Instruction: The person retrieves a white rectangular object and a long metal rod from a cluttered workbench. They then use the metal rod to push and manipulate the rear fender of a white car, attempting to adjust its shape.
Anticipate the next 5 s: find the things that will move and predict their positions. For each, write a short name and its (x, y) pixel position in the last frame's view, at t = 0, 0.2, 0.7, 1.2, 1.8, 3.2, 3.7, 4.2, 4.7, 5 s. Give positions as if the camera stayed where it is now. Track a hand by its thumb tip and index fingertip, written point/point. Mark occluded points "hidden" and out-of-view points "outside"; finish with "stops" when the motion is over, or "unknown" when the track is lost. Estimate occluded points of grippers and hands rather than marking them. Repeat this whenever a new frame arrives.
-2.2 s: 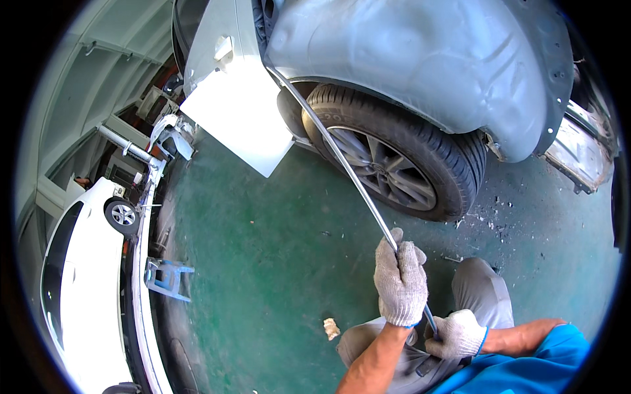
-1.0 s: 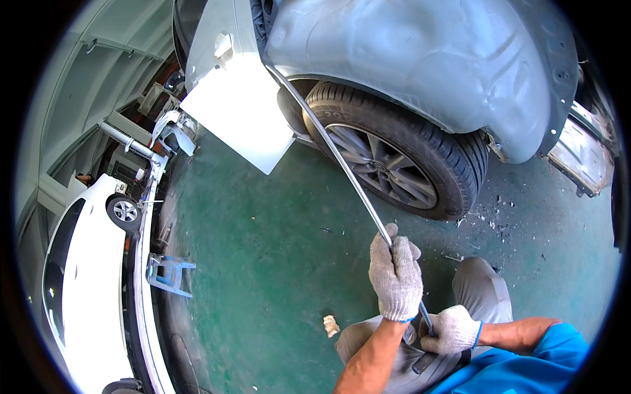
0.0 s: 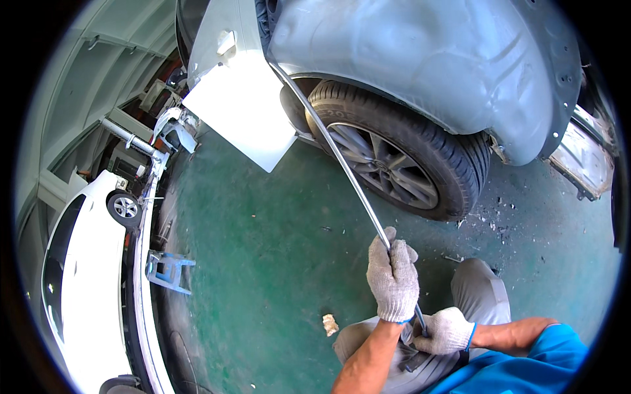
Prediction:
long hooked metal rod: (355, 183) (357, 184) (362, 181) (363, 186) (364, 180) (360, 181) (357, 180) (357, 180) (358, 187) (366, 192)
left hand: (397, 243)/(392, 231) (398, 243)/(393, 231) (409, 238)/(406, 228) (409, 228)/(404, 217) (410, 233)/(405, 221) (402, 237)/(396, 227) (398, 239)/(394, 228) (398, 237)/(396, 231) (396, 263)/(382, 246) (423, 376)/(432, 361)
right hand: (415, 342)/(421, 333) (417, 343)/(422, 333) (428, 337)/(435, 326) (434, 329)/(442, 319) (432, 331)/(439, 322) (416, 342)/(426, 330) (415, 344)/(422, 334) (417, 349)/(420, 340) (413, 348)/(417, 337) (420, 347)/(425, 335)

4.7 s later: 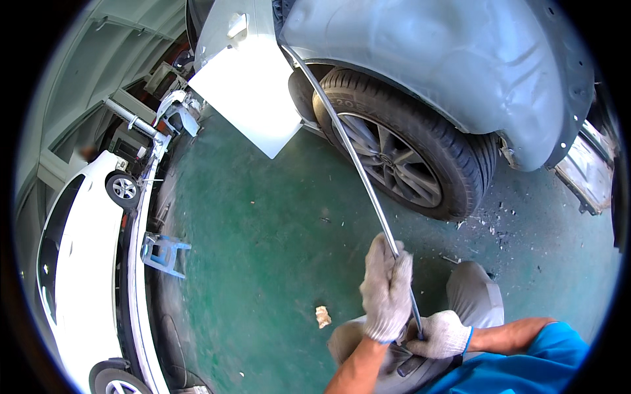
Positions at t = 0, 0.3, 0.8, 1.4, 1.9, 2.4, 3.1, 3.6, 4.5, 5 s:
long hooked metal rod: (365, 179) (372, 185) (376, 185) (371, 180) (365, 181) (360, 183) (387, 170) (458, 144) (399, 262) (413, 256)
left hand: (399, 258)/(385, 240) (418, 374)/(428, 359) (418, 366)/(429, 355) (409, 356)/(421, 354) (401, 365)/(414, 365) (394, 363)/(405, 364) (454, 257)/(435, 236) (509, 298)/(514, 273) (454, 305)/(446, 293) (423, 241)/(420, 242)
right hand: (408, 345)/(412, 335) (415, 346)/(420, 333) (416, 341)/(422, 329) (415, 344)/(417, 334) (404, 348)/(409, 340) (401, 355)/(403, 344) (446, 329)/(457, 323) (488, 345)/(495, 340) (488, 319)/(492, 317) (488, 313)/(501, 315)

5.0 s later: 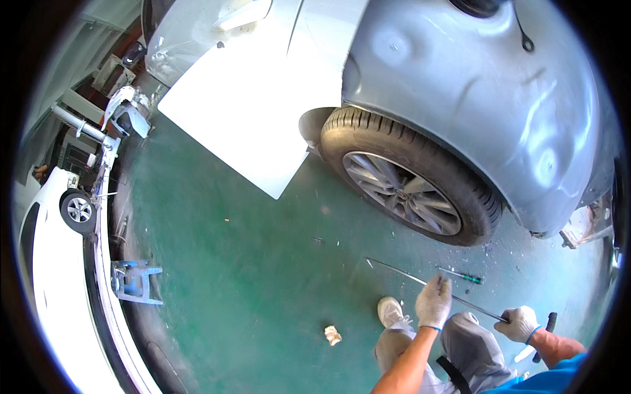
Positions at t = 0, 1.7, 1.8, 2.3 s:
long hooked metal rod: (435, 289) (448, 191) (457, 188) (515, 274)
left hand: (447, 279)/(441, 277) (303, 68)/(296, 93) (328, 44)/(307, 74) (452, 320)/(419, 313)
right hand: (497, 327)/(505, 326) (561, 344)/(564, 341) (559, 343)/(563, 343) (555, 330)/(555, 332)

